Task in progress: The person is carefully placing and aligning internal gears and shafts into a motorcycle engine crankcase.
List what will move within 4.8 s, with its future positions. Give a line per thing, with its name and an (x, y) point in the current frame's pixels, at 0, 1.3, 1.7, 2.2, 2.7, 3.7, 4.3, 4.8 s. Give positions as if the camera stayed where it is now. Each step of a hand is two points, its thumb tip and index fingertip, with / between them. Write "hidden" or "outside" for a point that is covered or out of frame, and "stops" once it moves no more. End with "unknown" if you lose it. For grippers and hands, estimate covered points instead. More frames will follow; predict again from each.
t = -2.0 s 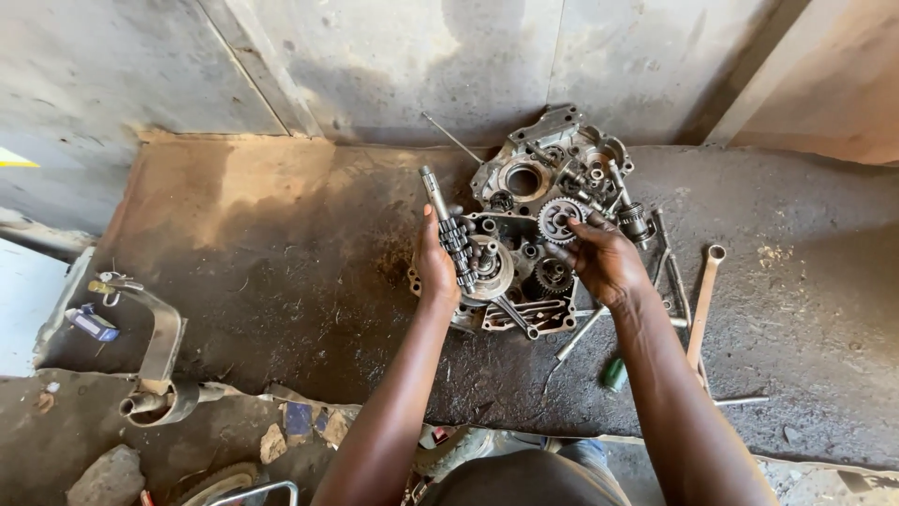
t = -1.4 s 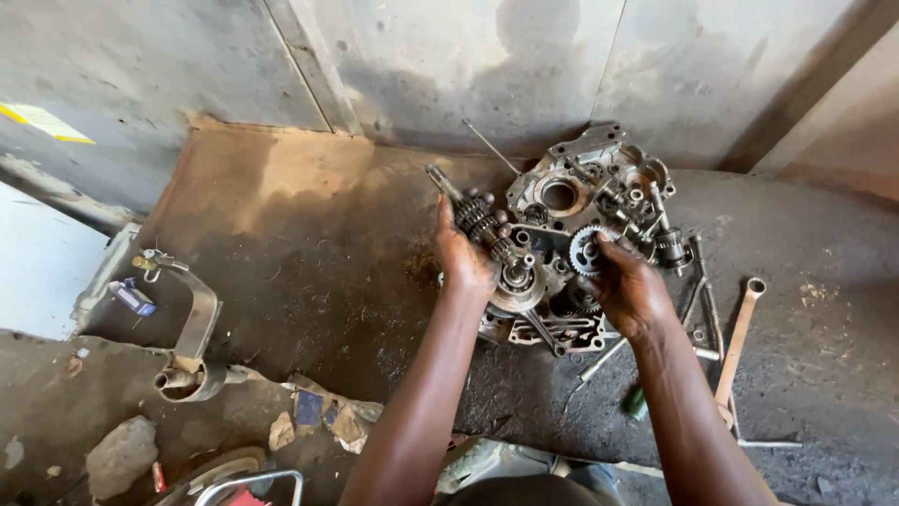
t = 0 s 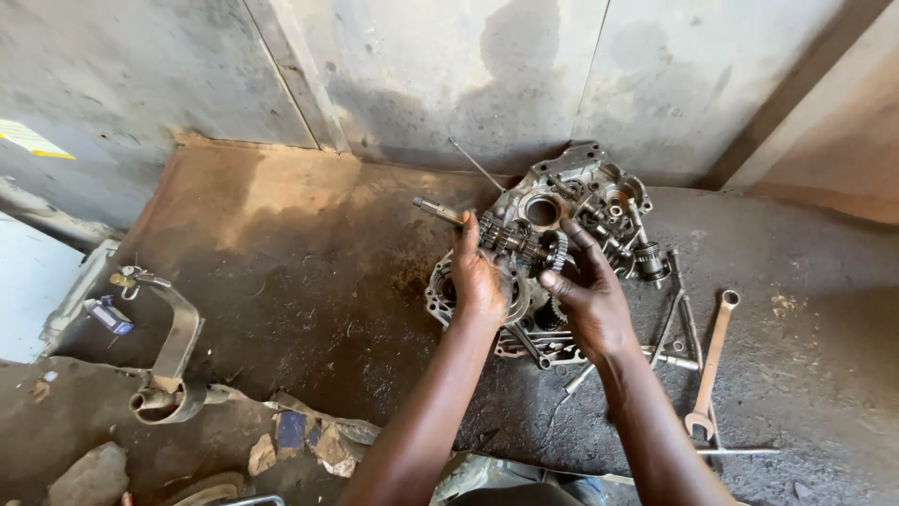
splined transmission shaft with gears: (485, 232) (498, 230) (497, 230) (489, 229) (488, 250) (480, 321) (472, 345) (528, 279)
large steel gear: (558, 253) (557, 251) (556, 251) (564, 251) (585, 274) (587, 275) (599, 270) (590, 247)
left hand: (471, 213)/(469, 208) (492, 219)/(480, 206) (496, 212)/(477, 204) (466, 219)/(482, 214) (466, 224)/(497, 231) (481, 297)/(503, 307) (470, 323)/(494, 303) (558, 215)/(558, 210)
right hand: (547, 276)/(573, 219) (550, 255)/(555, 238) (546, 253)/(551, 237) (546, 260)/(568, 224) (592, 268)/(588, 257) (624, 261)/(585, 256) (627, 252)/(608, 258) (595, 241)/(595, 219)

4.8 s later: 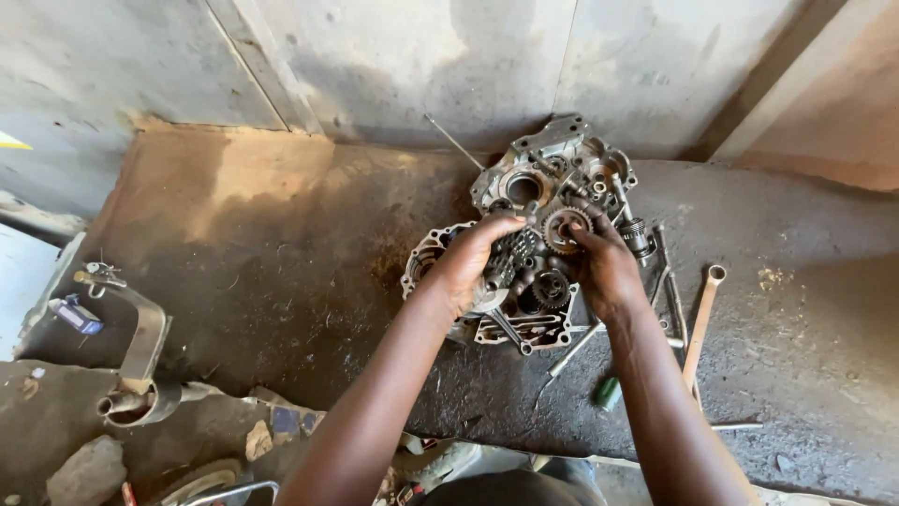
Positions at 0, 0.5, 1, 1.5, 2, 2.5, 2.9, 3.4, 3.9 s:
splined transmission shaft with gears: (499, 270) (495, 198) (499, 204) (542, 225) (535, 227) (529, 225) (527, 249) (525, 250) (507, 233)
large steel gear: (567, 231) (559, 250) (538, 263) (548, 266) (539, 260) (536, 257) hidden hidden hidden
left hand: (528, 201)/(530, 194) (508, 193)/(491, 173) (518, 196)/(503, 185) (569, 227)/(561, 217) (584, 231)/(559, 217) (561, 238)/(554, 234) (541, 273)/(529, 252) (560, 274)/(532, 263) (532, 239)/(523, 239)
right hand: (572, 225)/(572, 201) (568, 241)/(565, 231) (559, 244)/(546, 247) (561, 240)/(543, 245) (564, 217)/(533, 228) (557, 211)/(546, 224) (547, 240)/(539, 248) (548, 233)/(537, 255) (551, 247)/(539, 243)

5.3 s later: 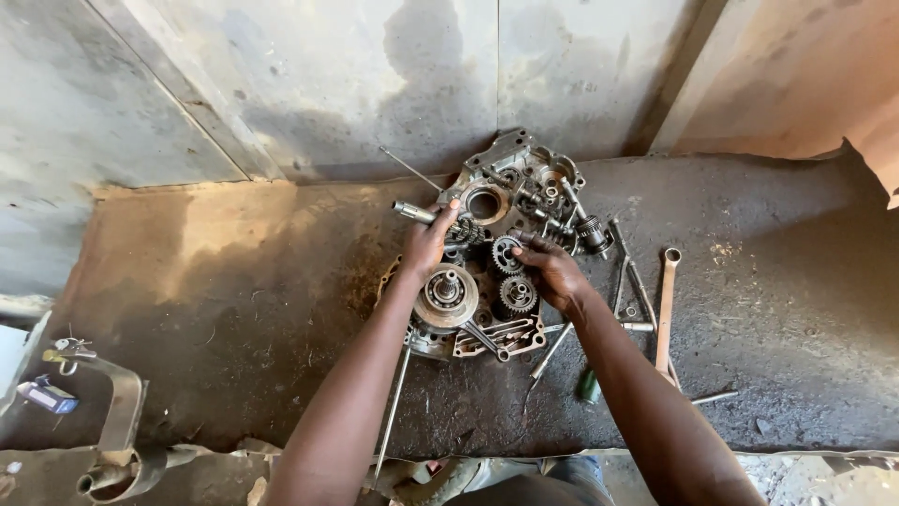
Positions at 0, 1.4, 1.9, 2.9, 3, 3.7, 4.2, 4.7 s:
splined transmission shaft with gears: (442, 224) (444, 227) (441, 211) (447, 194) (444, 193) (437, 192) (428, 186) (426, 181)
large steel gear: (508, 254) (525, 260) (503, 271) (497, 291) (492, 293) (486, 299) stops
left hand: (460, 204)/(461, 210) (462, 203)/(463, 217) (450, 184)/(448, 197) (481, 214)/(448, 176) (489, 217)/(451, 175) (477, 222)/(439, 165) (477, 223)/(433, 158) (461, 215)/(421, 150)
right hand: (515, 253)/(514, 237) (526, 225)/(524, 236) (475, 242)/(482, 228) (471, 236)/(469, 227) (474, 241)/(476, 233) (468, 249)/(471, 238) (471, 237)/(462, 237) (469, 234)/(456, 249)

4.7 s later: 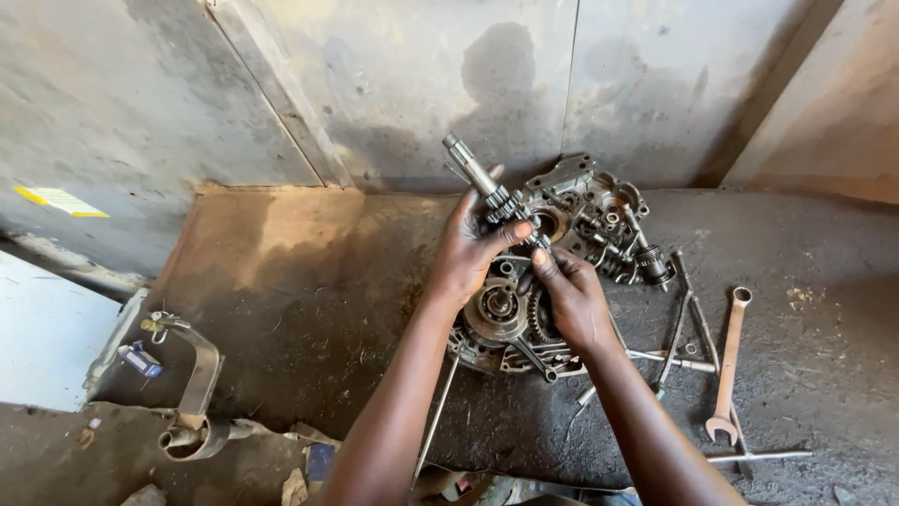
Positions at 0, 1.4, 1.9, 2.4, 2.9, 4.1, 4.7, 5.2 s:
splined transmission shaft with gears: (497, 197) (496, 199) (496, 198) (506, 203) (458, 227) (470, 245) stops
large steel gear: (542, 312) (553, 305) (551, 307) (561, 312) (583, 304) hidden (557, 252) (569, 268)
left hand: (529, 231)/(495, 168) (532, 236)/(494, 171) (533, 237)/(500, 170) (535, 217)/(501, 178) (457, 222)/(460, 222) (481, 236)/(444, 246) (479, 238)/(452, 250) (487, 242)/(451, 250)
right hand: (534, 250)/(518, 264) (548, 238)/(525, 268) (545, 244)/(524, 270) (550, 250)/(527, 277) (586, 244)/(553, 265) (523, 239)/(521, 223) (523, 240)/(520, 232) (547, 220)/(538, 240)

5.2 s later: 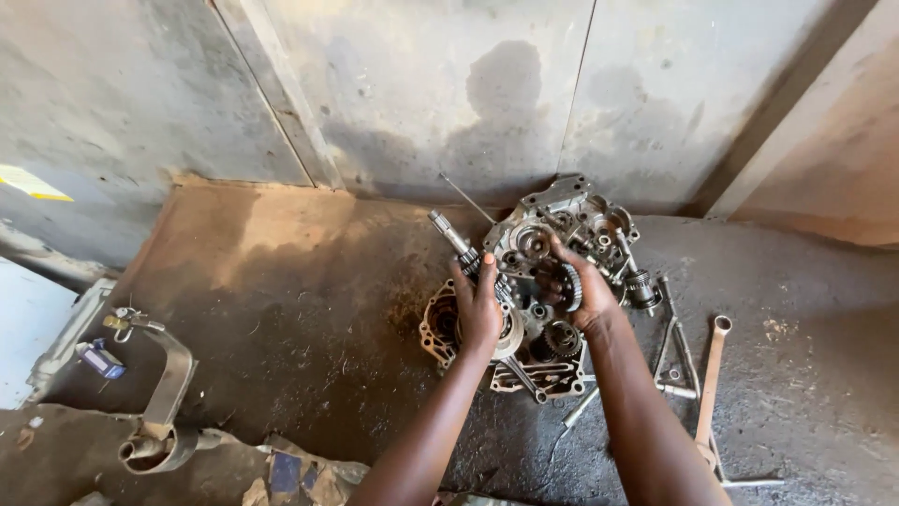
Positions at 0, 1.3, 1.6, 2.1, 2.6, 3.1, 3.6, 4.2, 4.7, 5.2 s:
splined transmission shaft with gears: (472, 261) (479, 256) (478, 258) (474, 259) (475, 262) (476, 261) (476, 258) (473, 256) (470, 235) (532, 253)
large steel gear: (567, 287) (550, 303) (547, 309) (561, 308) (596, 288) (587, 291) (564, 281) (556, 273) (539, 284) (544, 290)
small dark pinion gear: hidden (533, 265) (535, 266) (556, 268) (600, 265) (585, 264) hidden hidden hidden hidden
left hand: (488, 255)/(447, 260) (511, 275)/(483, 260) (509, 279)/(478, 260) (504, 274)/(478, 261) (484, 252)/(455, 262) (485, 256)/(457, 259) (486, 251)/(457, 259) (479, 247)/(454, 255) (471, 233)/(466, 225) (554, 275)/(539, 249)
right hand: (549, 237)/(538, 256) (525, 265)/(526, 242) (527, 271)/(524, 248) (550, 276)/(549, 259) (590, 264)/(586, 263) (584, 267)/(582, 267) (570, 243)/(559, 257) (561, 257)/(561, 256) (550, 265)/(543, 258) (555, 263)/(545, 261)

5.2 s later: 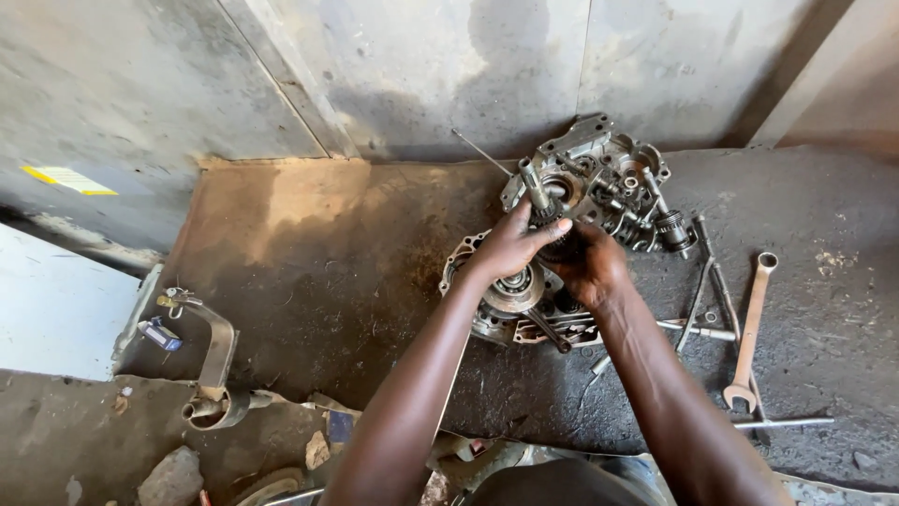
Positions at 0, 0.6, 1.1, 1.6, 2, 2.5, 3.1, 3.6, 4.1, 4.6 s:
splined transmission shaft with gears: (544, 208) (545, 201) (539, 219) (514, 210) (532, 207) (556, 255) (563, 268) (566, 274) (570, 281) (563, 257)
large steel gear: (560, 246) (582, 247) (572, 247) (569, 251) (591, 238) (613, 226) (593, 252) (589, 256) (586, 270) (582, 253)
left hand: (567, 230)/(552, 204) (549, 186)/(545, 181) (567, 206)/(563, 181) (533, 195)/(523, 196) (557, 194)/(548, 194) (572, 277)/(564, 270) (570, 286)/(558, 278) (568, 299)/(555, 276) (586, 326)/(557, 281) (578, 303)/(556, 255)
right hand: (570, 217)/(560, 216) (580, 201)/(589, 202) (584, 190)/(560, 205) (560, 215)/(565, 209) (585, 219)/(590, 210) (593, 203)/(596, 193) (569, 268)/(568, 250) (571, 275)/(562, 250) (572, 285)/(568, 265) (565, 264)/(567, 239)

